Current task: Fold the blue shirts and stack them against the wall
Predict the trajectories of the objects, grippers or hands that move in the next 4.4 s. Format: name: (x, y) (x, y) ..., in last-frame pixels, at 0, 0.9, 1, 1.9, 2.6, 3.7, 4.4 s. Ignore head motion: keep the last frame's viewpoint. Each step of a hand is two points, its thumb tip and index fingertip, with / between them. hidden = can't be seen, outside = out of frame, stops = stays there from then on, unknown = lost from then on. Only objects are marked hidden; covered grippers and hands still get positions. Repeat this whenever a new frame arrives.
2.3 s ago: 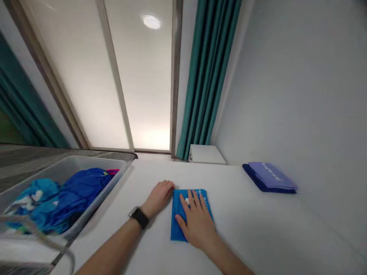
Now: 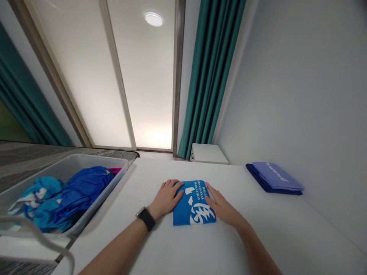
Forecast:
left hand: (184, 190)/(185, 184) (169, 208)/(173, 214) (169, 204)/(170, 211) (169, 221)/(171, 226) (177, 180)/(179, 184) (179, 181)/(177, 188) (198, 210)/(197, 191)
right hand: (206, 197)/(206, 183) (209, 187)/(203, 180) (203, 195)/(196, 189) (219, 228)/(211, 224) (197, 196)/(192, 187) (192, 198)/(190, 187) (201, 193)/(197, 182)

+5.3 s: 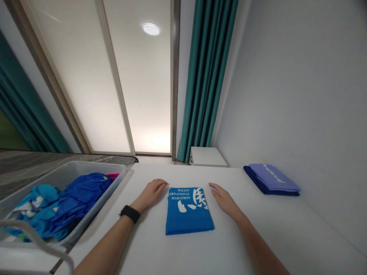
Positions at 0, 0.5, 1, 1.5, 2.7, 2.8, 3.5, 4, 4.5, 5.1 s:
left hand: (165, 184)/(168, 186) (172, 189)/(173, 191) (172, 189)/(173, 192) (171, 189)/(173, 190) (176, 232)/(174, 235) (177, 232)/(175, 235) (179, 230)/(177, 230) (177, 231)/(176, 233) (173, 233)/(177, 233) (161, 210)/(167, 205)
right hand: (212, 190)/(207, 184) (207, 194)/(202, 187) (197, 201)/(192, 198) (193, 229)/(184, 219) (200, 225)/(194, 224) (200, 225)/(194, 224) (193, 230)/(189, 221) (187, 230)/(184, 217) (198, 230)/(188, 226) (198, 214)/(193, 204)

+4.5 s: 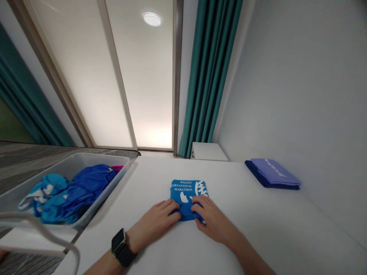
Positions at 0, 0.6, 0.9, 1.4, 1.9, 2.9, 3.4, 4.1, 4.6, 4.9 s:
folded blue Dalian marathon shirt: (190, 199) (188, 200) (190, 200) (190, 200) (193, 200) (192, 200) (189, 201) (207, 190) (240, 191) (261, 182)
left hand: (177, 219)/(180, 220) (165, 198)/(171, 194) (182, 202)/(186, 186) (189, 208)/(184, 185) (189, 208)/(183, 184) (186, 209)/(180, 182) (179, 194)/(169, 174) (201, 171)/(203, 176) (236, 170)/(235, 176) (261, 162)/(255, 168)
right hand: (200, 218)/(192, 214) (201, 203)/(196, 194) (197, 211)/(194, 193) (197, 210)/(198, 191) (215, 197)/(209, 189) (182, 187)/(187, 186) (181, 190)/(183, 191) (208, 180)/(206, 184) (254, 182)/(252, 187) (279, 176)/(276, 182)

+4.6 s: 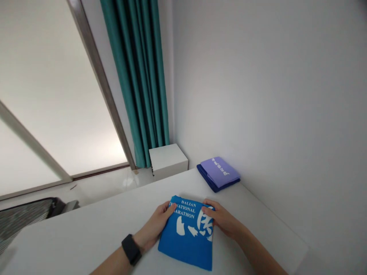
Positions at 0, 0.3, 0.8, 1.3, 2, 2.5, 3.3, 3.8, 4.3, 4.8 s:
folded blue Dalian marathon shirt: (188, 229) (206, 203) (218, 171) (216, 173) (219, 171) (218, 171) stops
left hand: (179, 203)/(182, 205) (204, 178)/(202, 182) (222, 154)/(219, 157) (216, 155)/(214, 157) (214, 156)/(213, 158) (211, 156)/(210, 158) (209, 156)/(210, 158) (226, 175)/(224, 162) (200, 160)/(200, 157) (203, 179)/(206, 166)
right hand: (200, 208)/(201, 210) (222, 190)/(221, 192) (236, 168)/(235, 169) (234, 173)/(229, 172) (233, 174)/(230, 173) (233, 175)/(232, 173) unknown

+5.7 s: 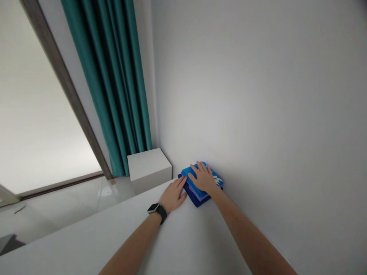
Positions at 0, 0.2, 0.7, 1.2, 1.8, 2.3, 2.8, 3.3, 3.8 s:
left hand: (185, 193)/(188, 178) (185, 193)/(187, 178) (184, 190)/(184, 175) (186, 191)/(188, 177) (184, 189)/(187, 175) (190, 207)/(201, 194) (185, 205)/(192, 194) (172, 203)/(177, 201) (120, 220)/(126, 220)
right hand: (190, 174)/(192, 165) (187, 177)/(188, 167) (191, 175)/(194, 165) (198, 172)/(196, 165) (218, 191)/(218, 180) (216, 194)/(218, 181) (218, 199)/(216, 187) (194, 204)/(189, 194) (150, 215)/(142, 206)

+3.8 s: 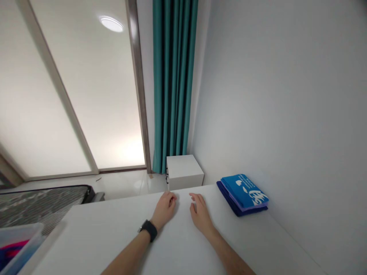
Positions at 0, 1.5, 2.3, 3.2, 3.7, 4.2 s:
left hand: (173, 201)/(177, 202) (87, 233)/(93, 236) (33, 258)/(50, 248) outside outside outside
right hand: (194, 205)/(189, 195) (121, 225)/(115, 220) (117, 234)/(111, 229) outside outside outside

